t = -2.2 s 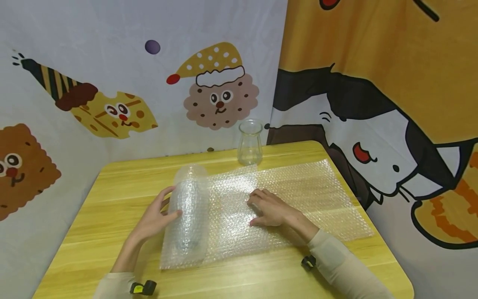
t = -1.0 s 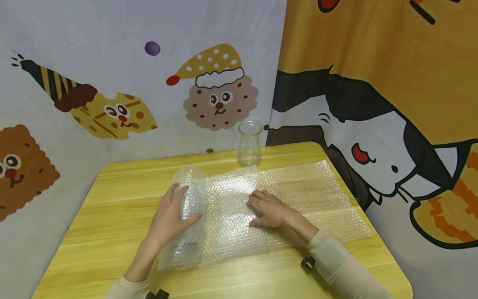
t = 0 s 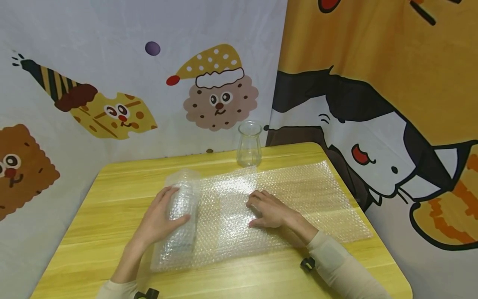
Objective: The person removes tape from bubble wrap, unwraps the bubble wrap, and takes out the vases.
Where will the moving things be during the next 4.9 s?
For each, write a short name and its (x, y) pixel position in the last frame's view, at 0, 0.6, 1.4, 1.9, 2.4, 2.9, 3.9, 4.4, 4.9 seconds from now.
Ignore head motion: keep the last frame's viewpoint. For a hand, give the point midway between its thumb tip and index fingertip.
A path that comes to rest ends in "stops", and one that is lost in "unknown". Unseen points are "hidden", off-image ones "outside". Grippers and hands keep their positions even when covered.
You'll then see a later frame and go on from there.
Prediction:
ribbed glass vase: (182, 219) (177, 218) (173, 219) stops
left hand: (185, 203) (174, 203) (161, 205) (168, 203) (179, 205) (175, 206) (138, 203) (117, 209) (124, 214)

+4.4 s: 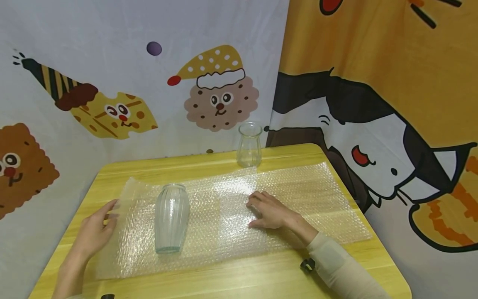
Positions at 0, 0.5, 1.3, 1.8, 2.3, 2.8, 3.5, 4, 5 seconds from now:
left hand: (116, 209) (123, 214) (129, 218) (130, 215) (132, 200) (150, 193) (165, 195) (169, 195) (170, 196)

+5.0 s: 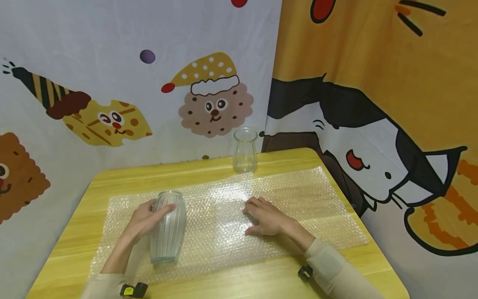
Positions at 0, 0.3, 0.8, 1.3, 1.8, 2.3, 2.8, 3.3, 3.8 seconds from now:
ribbed glass vase: (168, 227) (169, 221) (172, 202) (173, 180) (177, 164) (179, 160) stops
left hand: (165, 203) (166, 198) (166, 178) (165, 161) (171, 150) (173, 148) (176, 149) (176, 149) (172, 152)

